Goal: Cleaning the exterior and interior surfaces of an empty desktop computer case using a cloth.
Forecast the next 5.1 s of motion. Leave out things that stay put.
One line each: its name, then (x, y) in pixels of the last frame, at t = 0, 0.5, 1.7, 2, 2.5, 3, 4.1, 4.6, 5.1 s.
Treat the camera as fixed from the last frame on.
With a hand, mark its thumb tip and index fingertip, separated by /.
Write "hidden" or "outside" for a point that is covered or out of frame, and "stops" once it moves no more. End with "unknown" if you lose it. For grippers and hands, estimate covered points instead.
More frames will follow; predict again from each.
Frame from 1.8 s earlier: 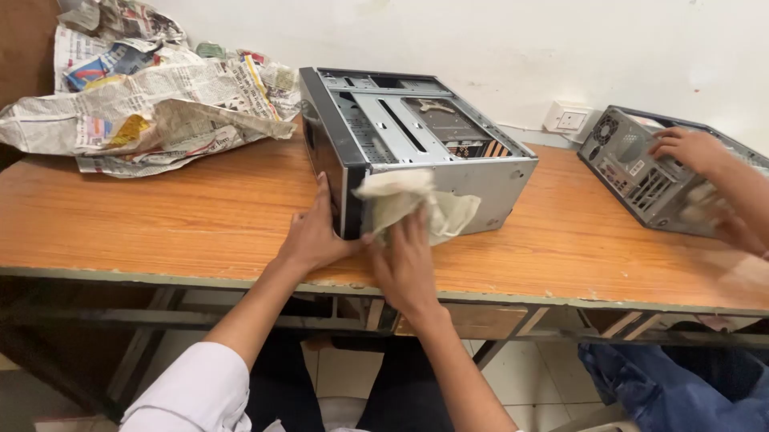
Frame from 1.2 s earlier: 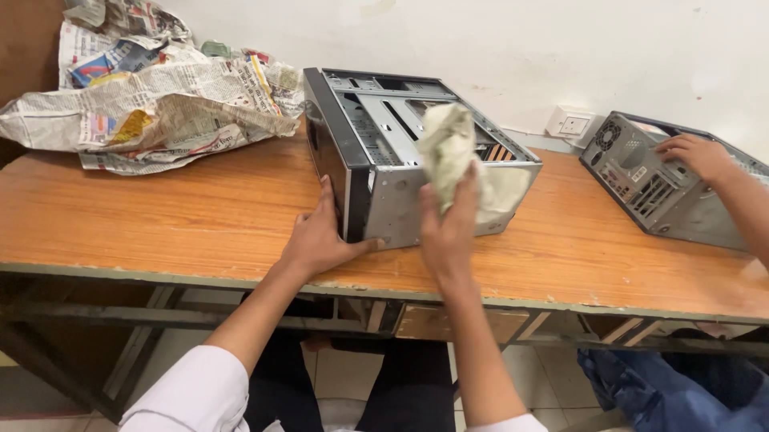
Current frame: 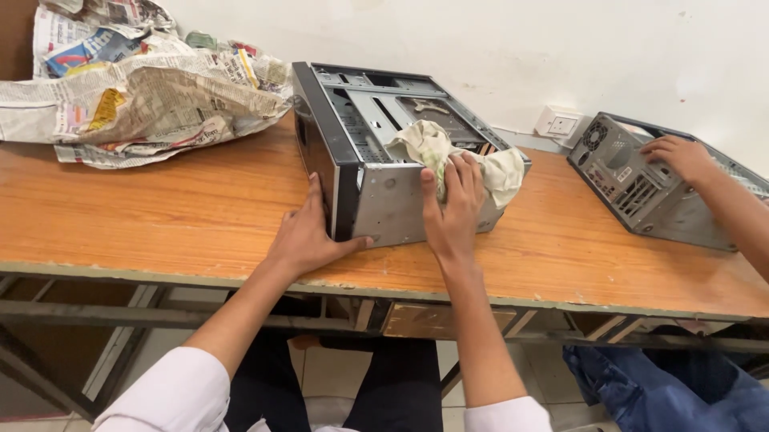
pale green cleaning cloth: (454, 158) (453, 162) (495, 165) (493, 164) (492, 162) (494, 159) (506, 159) (414, 172) (386, 211)
left hand: (369, 248)/(303, 173) (368, 252)/(304, 176) (375, 238)/(307, 163) (374, 236)/(305, 162) (375, 237)/(307, 164) (371, 233)/(305, 162) (373, 236)/(305, 164) (370, 235)/(306, 166) (361, 235)/(307, 165)
right hand: (429, 170)/(444, 162) (422, 168)/(441, 163) (469, 167)/(483, 168) (466, 171)/(484, 166) (464, 174)/(481, 168) (469, 167)/(482, 153) (496, 178)/(503, 166) (409, 216)/(407, 196) (376, 242)/(377, 218)

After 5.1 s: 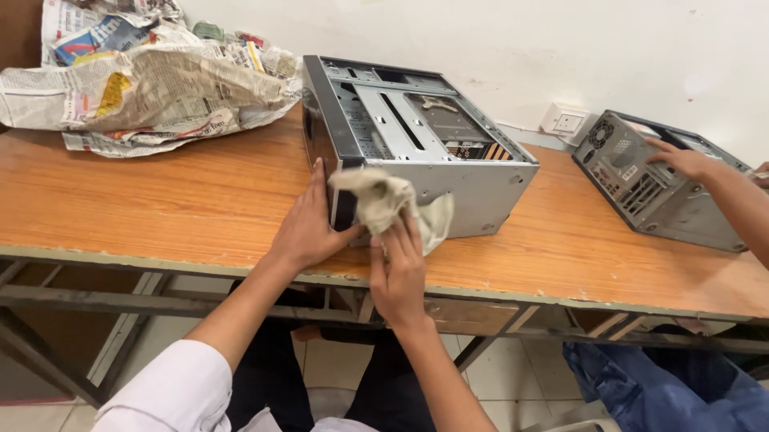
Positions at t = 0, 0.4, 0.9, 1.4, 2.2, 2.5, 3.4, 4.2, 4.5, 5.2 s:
pale green cleaning cloth: (392, 204) (409, 205) (417, 194) (386, 184) (420, 175) (401, 191) (525, 210) (524, 210) (458, 174) (456, 203)
right hand: (381, 235)/(383, 211) (378, 237)/(389, 220) (381, 224)/(402, 204) (358, 227)/(375, 194) (371, 225)/(398, 193) (356, 234)/(376, 194) (530, 196)/(513, 198) (501, 209)/(513, 200) (410, 212)/(458, 180) (394, 228)/(433, 200)

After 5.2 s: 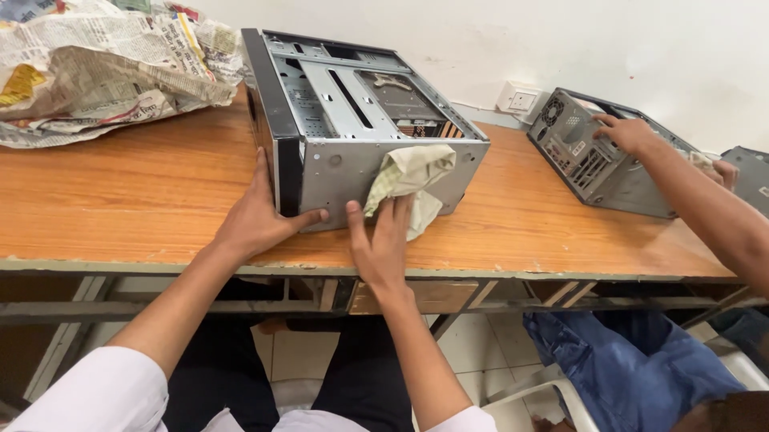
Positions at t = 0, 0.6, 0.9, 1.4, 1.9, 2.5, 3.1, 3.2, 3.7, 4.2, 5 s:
pale green cleaning cloth: (411, 180) (406, 182) (388, 173) (393, 181) (416, 184) (422, 185) (400, 185) (384, 186) (400, 188) (335, 194) (367, 123)
left hand: (327, 218)/(253, 146) (326, 218)/(251, 147) (323, 216)/(255, 147) (326, 217)/(253, 147) (327, 219)/(253, 149) (326, 220)/(254, 148) (326, 218)/(251, 148) (325, 217)/(254, 147) (325, 220)/(251, 150) (307, 226)/(256, 149) (320, 215)/(245, 152)
right hand: (348, 209)/(389, 179) (337, 210)/(378, 177) (326, 214)/(378, 185) (336, 209)/(374, 179) (348, 203)/(391, 183) (361, 198)/(400, 182) (347, 207)/(385, 182) (330, 223)/(355, 192) (349, 207)/(367, 196) (277, 238)/(304, 193) (339, 139)/(364, 127)

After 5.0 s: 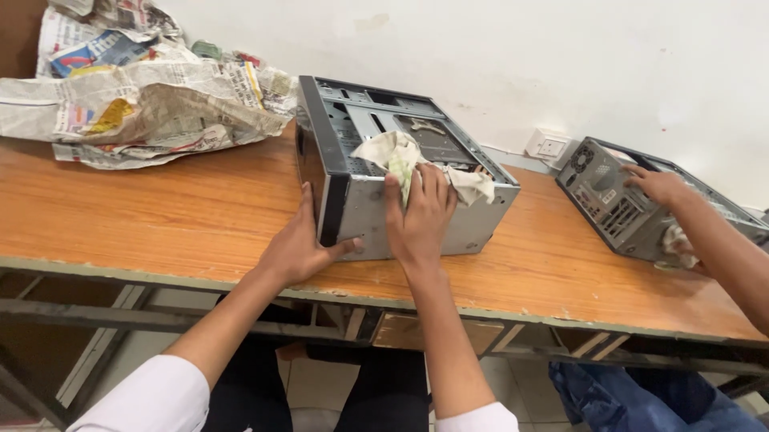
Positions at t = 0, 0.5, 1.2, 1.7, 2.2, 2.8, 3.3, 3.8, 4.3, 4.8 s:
pale green cleaning cloth: (415, 164) (432, 170) (426, 193) (385, 217) (442, 205) (489, 213) (496, 214) (491, 215) (501, 216) (464, 209)
left hand: (363, 245)/(298, 182) (365, 247)/(302, 183) (361, 244)/(305, 183) (336, 243)/(309, 181) (364, 246)/(301, 182) stops
right hand: (389, 177)/(410, 167) (422, 198)/(433, 174) (369, 229)/(407, 199) (333, 245)/(362, 211) (388, 223)/(423, 201) (442, 220)/(472, 203) (447, 216)/(486, 204) (438, 218)/(484, 204) (451, 214)/(491, 203) (417, 229)/(447, 203)

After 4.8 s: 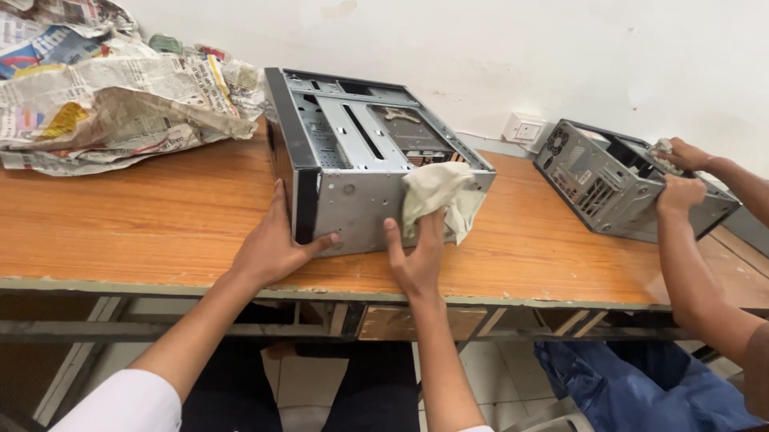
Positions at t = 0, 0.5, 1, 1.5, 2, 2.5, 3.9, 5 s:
pale green cleaning cloth: (439, 194) (445, 201) (438, 197) (423, 201) (416, 201) (417, 200) (367, 150) (350, 124)
right hand: (392, 218)/(422, 190) (386, 219)/(421, 198) (380, 222)/(425, 195) (369, 232)/(398, 194) (368, 232)/(394, 200) (363, 232)/(398, 198) (368, 157)/(375, 168) (316, 128)/(348, 130)

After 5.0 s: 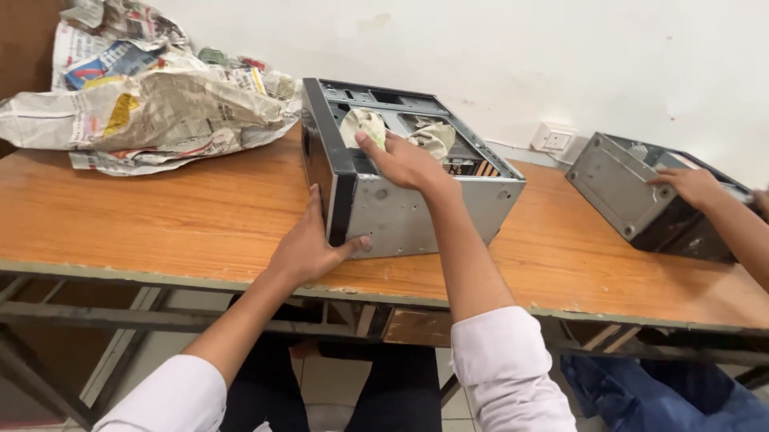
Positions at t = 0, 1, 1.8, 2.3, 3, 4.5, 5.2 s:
pale green cleaning cloth: (390, 132) (395, 138) (397, 139) (399, 138) (386, 140) (399, 157) (386, 130)
right hand: (359, 135)/(386, 138) (359, 154)/(376, 145) (367, 144)/(398, 141) (365, 148)/(402, 142) (372, 154)/(391, 143) (408, 170)/(417, 179) (384, 139)/(400, 153)

